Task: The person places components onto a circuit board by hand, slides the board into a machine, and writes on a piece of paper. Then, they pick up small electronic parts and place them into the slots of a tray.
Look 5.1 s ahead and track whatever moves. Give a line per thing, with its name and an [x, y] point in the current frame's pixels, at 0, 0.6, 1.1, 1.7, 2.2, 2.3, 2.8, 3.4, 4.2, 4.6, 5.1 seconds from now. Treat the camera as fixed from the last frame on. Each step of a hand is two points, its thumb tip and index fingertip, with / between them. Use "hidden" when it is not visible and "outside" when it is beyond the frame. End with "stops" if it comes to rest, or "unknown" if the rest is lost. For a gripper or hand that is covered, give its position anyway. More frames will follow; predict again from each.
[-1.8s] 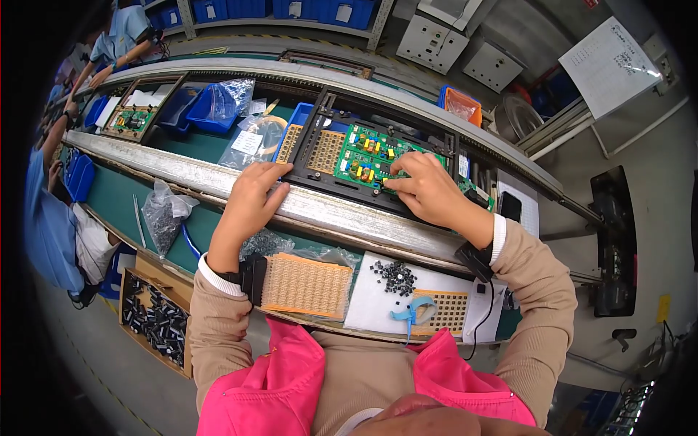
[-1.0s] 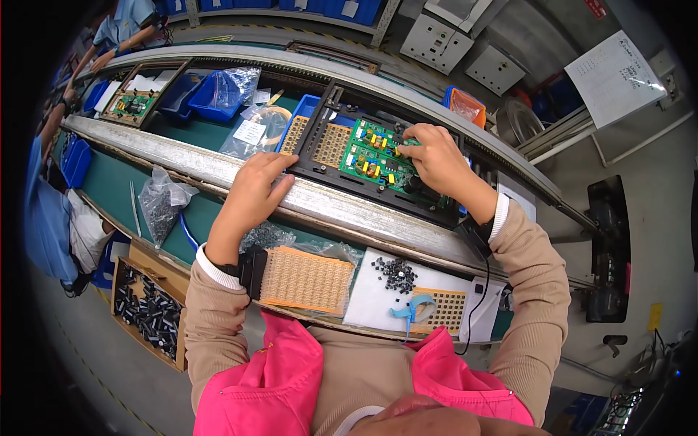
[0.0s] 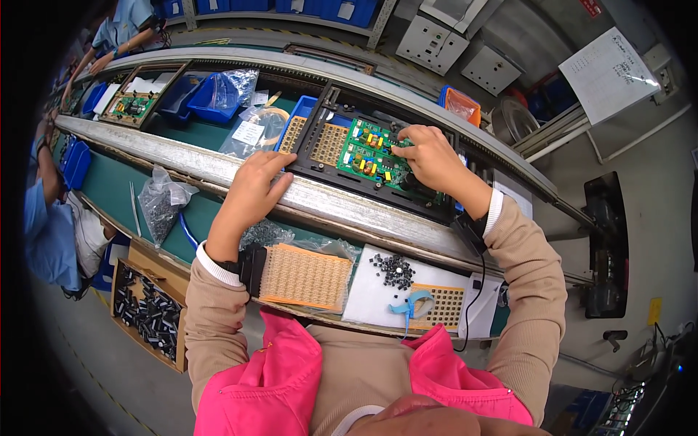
left hand: [288, 176]/[293, 157] [288, 176]/[292, 158] [289, 176]/[293, 158] [290, 175]/[293, 155] [302, 177]/[305, 158] [299, 176]/[302, 158] [299, 177]/[301, 158] [292, 177]/[296, 158] unknown
right hand: [409, 156]/[394, 149] [402, 145]/[384, 140] [408, 180]/[391, 176] [411, 153]/[399, 146] [418, 152]/[408, 147] [416, 151]/[406, 146] [419, 153]/[408, 147] [413, 157]/[399, 152] [374, 135]/[354, 127] [432, 174]/[420, 156] [483, 287]/[478, 275]

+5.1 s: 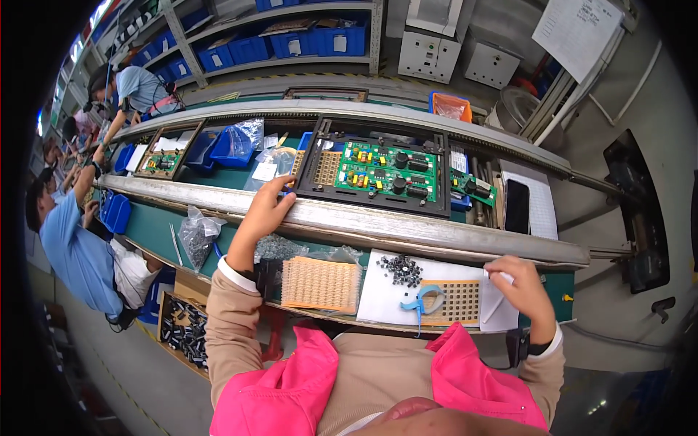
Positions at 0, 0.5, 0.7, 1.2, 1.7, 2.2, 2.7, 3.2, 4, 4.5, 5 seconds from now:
black carrier frame with two green circuit boards: [376, 167] [372, 165] [390, 169] [450, 183] [454, 184] [449, 182] [446, 179] [444, 180] [449, 179] [454, 182] [461, 184]
left hand: [293, 195]/[293, 177] [293, 181]/[299, 165] [306, 185]/[315, 167] [366, 195]/[379, 176] [337, 248]/[351, 227] [285, 284]/[294, 272] [286, 283]/[290, 273] [286, 283]/[290, 273] [286, 280]/[289, 272] [284, 280]/[287, 273] [337, 222]/[345, 203]
right hand: [496, 275]/[490, 264] [496, 303]/[495, 295] [498, 303]/[497, 294] [503, 299]/[500, 292] [480, 208]/[463, 191] [479, 202]/[464, 191] [471, 192]/[457, 183] [466, 193]/[452, 184] [461, 189]/[449, 182] [498, 202]/[491, 194] [530, 284]/[531, 274]

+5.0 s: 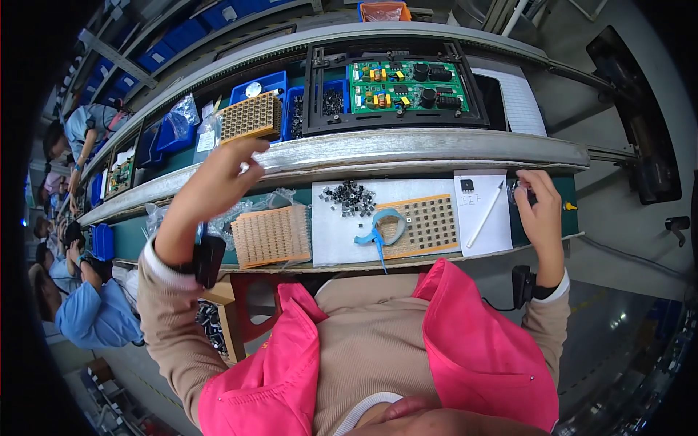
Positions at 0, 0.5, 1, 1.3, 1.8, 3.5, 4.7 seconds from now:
black carrier frame with two green circuit boards: [396, 85] [408, 85] [473, 89] [508, 94] [525, 95] [562, 106] [596, 122]
left hand: [260, 169]/[266, 146] [297, 124]/[300, 122] [366, 115]/[373, 111] [414, 114]/[418, 109] [427, 125]/[436, 105] [261, 267]/[262, 262] [240, 250]/[225, 240]
right hand: [517, 193]/[517, 181] [518, 203]/[528, 175] [522, 204]/[534, 177] [519, 205]/[531, 179] [516, 204]/[533, 177] [519, 105]/[525, 99] [569, 123]/[572, 116]

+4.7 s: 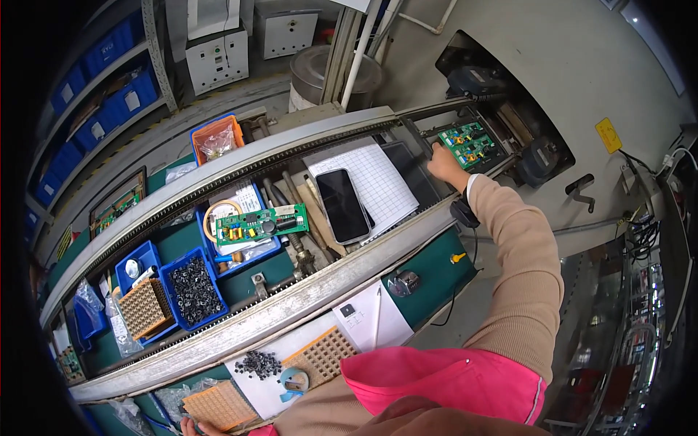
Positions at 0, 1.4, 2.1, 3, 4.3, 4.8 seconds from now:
black carrier frame with two green circuit boards: [462, 145] [483, 136] [489, 137] [497, 226] stops
white pen: [377, 317] [377, 317] [377, 317] [377, 317] [391, 315] [413, 308]
left hand: [201, 416]/[184, 412] [206, 420]/[190, 416] [206, 419]/[195, 414] [150, 368]/[132, 352] [151, 357]/[138, 339] [160, 358]/[146, 340]
right hand: [434, 161]/[435, 151] [455, 154]/[461, 142] [470, 160]/[472, 142] [366, 328]/[360, 327] [394, 300]/[384, 285] [386, 292]/[379, 287]

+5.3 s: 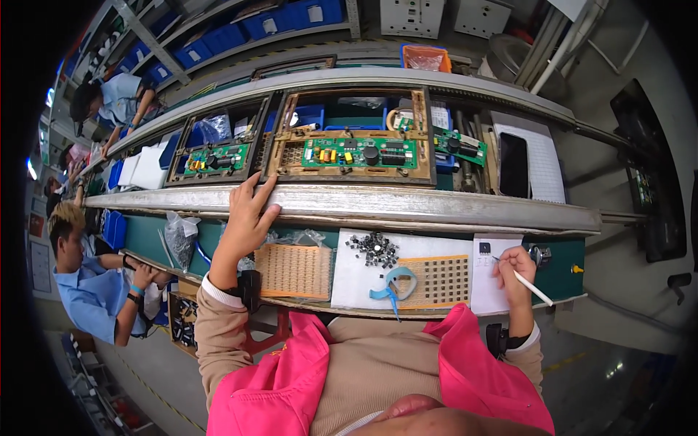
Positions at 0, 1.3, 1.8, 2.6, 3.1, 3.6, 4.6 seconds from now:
light brown carrier frame with circuit board: [351, 138] [365, 140] [429, 143] [429, 143] [429, 143] [429, 143] [443, 143]
dark brown carrier frame with circuit board: [220, 145] [220, 145] [220, 145] [220, 145] [215, 143] [220, 142] [272, 136]
white pen: [525, 281] [523, 279] [529, 274] [499, 287] [495, 284] [473, 268] [473, 275]
left hand: [273, 205]/[273, 176] [270, 206]/[273, 176] [295, 207]/[308, 181] [266, 214]/[273, 185] [163, 186]/[159, 181] [171, 171]/[164, 173] [196, 169]/[198, 169]
right hand: [502, 259]/[501, 259] [498, 256]/[503, 271] [503, 255]/[510, 270] [484, 270]/[487, 257] [495, 270]/[492, 257] [477, 272]/[477, 253] [511, 204]/[511, 184]

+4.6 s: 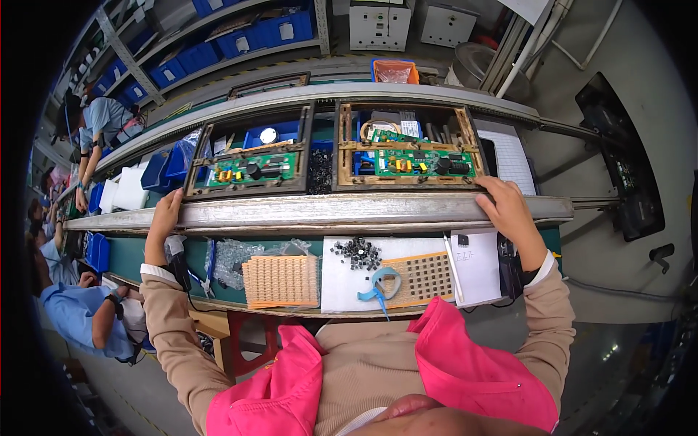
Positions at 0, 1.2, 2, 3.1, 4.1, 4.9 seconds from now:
light brown carrier frame with circuit board: [412, 149] [481, 148] [481, 148] [481, 148] [499, 150] [528, 155]
dark brown carrier frame with circuit board: [251, 155] [327, 152] stops
white pen: [453, 268] [453, 268] [495, 282] [492, 282] [460, 264] [460, 264]
left hand: [180, 189]/[181, 190] [247, 201]/[253, 182] [240, 205]/[247, 190] [244, 202]/[249, 186] stops
right hand: [481, 198]/[479, 180] [464, 268]/[461, 259] [487, 262]/[485, 260] [485, 256]/[484, 255] [439, 164]/[455, 141] [480, 160]/[493, 150]

